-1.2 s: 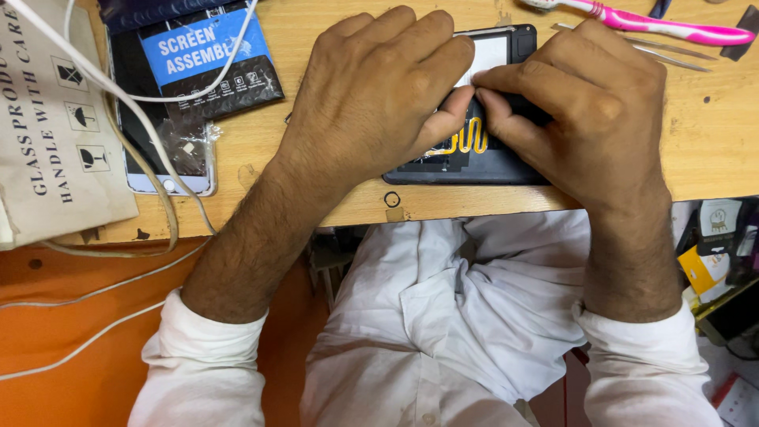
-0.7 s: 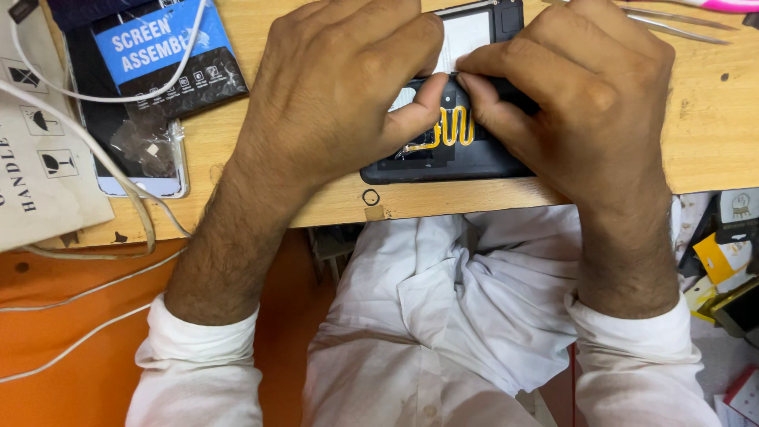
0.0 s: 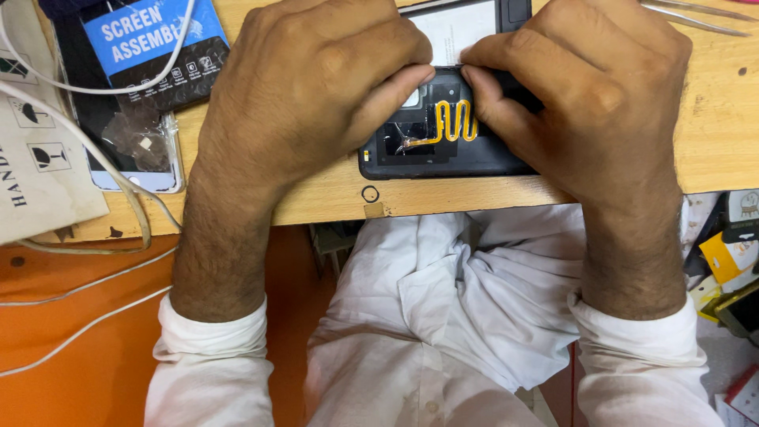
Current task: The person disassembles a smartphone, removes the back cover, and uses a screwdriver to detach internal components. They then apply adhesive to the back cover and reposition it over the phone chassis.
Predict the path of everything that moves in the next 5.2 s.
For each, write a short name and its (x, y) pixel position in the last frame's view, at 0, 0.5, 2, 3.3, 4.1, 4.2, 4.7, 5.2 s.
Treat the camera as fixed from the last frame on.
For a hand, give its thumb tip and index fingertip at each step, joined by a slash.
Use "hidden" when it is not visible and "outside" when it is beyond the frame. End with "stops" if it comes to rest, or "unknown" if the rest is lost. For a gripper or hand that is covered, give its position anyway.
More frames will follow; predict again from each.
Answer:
black phone back cover with orange flex cable: (484, 126) (483, 126) (494, 129) (495, 127) (468, 157) (466, 159) (461, 169) (465, 172)
left hand: (416, 78)/(395, 65) (421, 77)/(415, 47) (436, 79)/(416, 64) (458, 72)/(433, 55) (453, 214)/(440, 157) (452, 212)/(440, 157) (484, 234)/(457, 138) (483, 220)/(465, 141)
right hand: (507, 91)/(494, 67) (507, 93)/(496, 70) (511, 91)/(507, 71) (503, 78)/(504, 70) (504, 115)/(502, 93) (544, 94)/(547, 69) (609, 9)/outside (598, 33)/(615, 21)

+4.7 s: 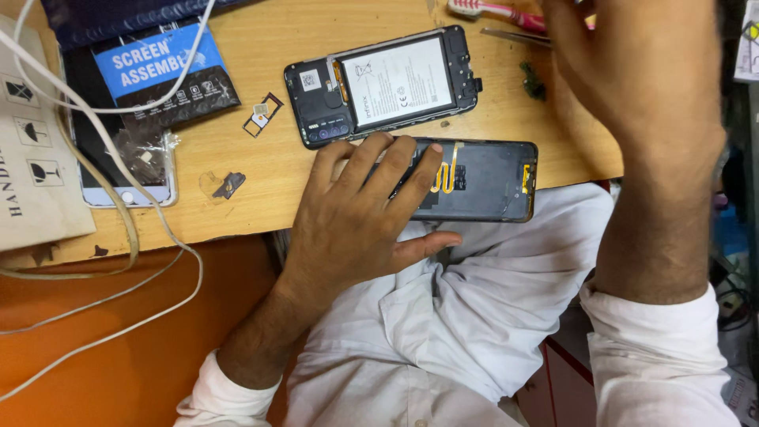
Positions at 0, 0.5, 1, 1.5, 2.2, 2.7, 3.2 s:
black phone back cover with orange flex cable: (434, 180) (437, 183) (438, 184) (444, 185) (449, 199) (448, 198) (448, 193)
metal tweezers: (531, 39) (531, 39) (550, 38) (612, 120) (662, 97) (586, 93) (550, 112)
left hand: (458, 240)/(430, 152) (455, 227)/(436, 155) (454, 225)/(436, 152) (455, 225)/(439, 151) (460, 243)/(448, 166) (460, 241)/(446, 164) (460, 234)/(445, 158)
right hand: (550, 41)/(560, 25) (544, 61)/(556, 51) (550, 51)/(552, 36) (638, 65)/(628, 38) (535, 110)/(489, 119) (488, 130)/(506, 100) (470, 137)/(489, 120)

